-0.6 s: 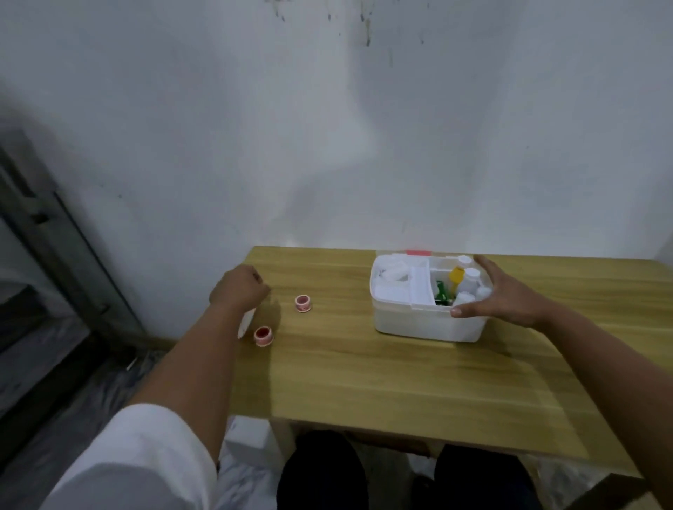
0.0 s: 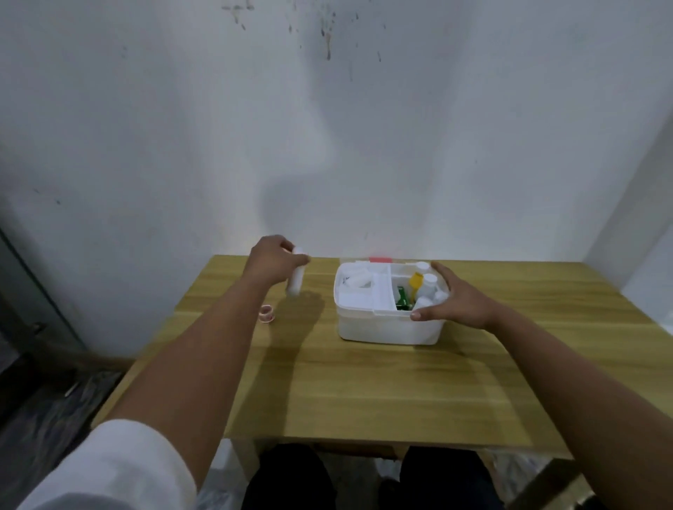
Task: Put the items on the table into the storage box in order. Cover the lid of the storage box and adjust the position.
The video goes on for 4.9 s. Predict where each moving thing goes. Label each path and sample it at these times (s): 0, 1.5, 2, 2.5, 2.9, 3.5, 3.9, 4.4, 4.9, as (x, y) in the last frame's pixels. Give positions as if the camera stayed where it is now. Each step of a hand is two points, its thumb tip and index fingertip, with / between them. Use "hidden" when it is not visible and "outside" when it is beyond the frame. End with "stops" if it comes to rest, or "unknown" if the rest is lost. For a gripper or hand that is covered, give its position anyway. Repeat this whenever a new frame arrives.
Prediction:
white gauze roll: (297, 277) (380, 285) stops
red and white tape roll: (224, 349) (224, 349) (245, 330) hidden hidden hidden hidden hidden (350, 297)
red and white tape roll: (266, 313) (266, 313) (266, 313) (274, 309) (280, 307) (361, 270) (365, 290) stops
left hand: (310, 258)/(294, 255) (259, 319)/(229, 323) (253, 333)/(235, 331) (280, 309)/(273, 305) (283, 308)/(278, 306) (363, 280)/(360, 270) (364, 295)/(352, 292) (366, 296)/(361, 274) (338, 257)/(336, 275)
right hand: (411, 319)/(428, 263) (414, 313)/(429, 266) (412, 312)/(429, 263) (411, 313)/(434, 265) (410, 312)/(433, 265) (411, 311)/(432, 267) (412, 312)/(432, 266) (415, 307)/(433, 266) (443, 243)/(434, 266)

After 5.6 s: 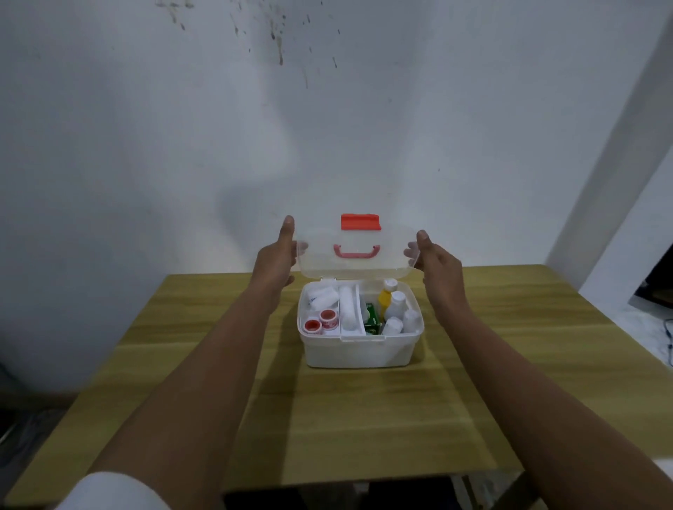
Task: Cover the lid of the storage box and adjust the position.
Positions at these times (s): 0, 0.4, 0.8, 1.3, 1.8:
clear storage box lid with red handle and latch: (357, 250) (361, 301) (362, 302) (360, 305) (357, 289)
left hand: (289, 219)/(308, 245) (322, 296)/(310, 277) (326, 300)/(307, 275) (346, 333)/(309, 281) (337, 319)/(306, 268)
right hand: (423, 233)/(406, 248) (393, 306)/(409, 286) (390, 315)/(413, 287) (378, 334)/(414, 287) (372, 326)/(405, 273)

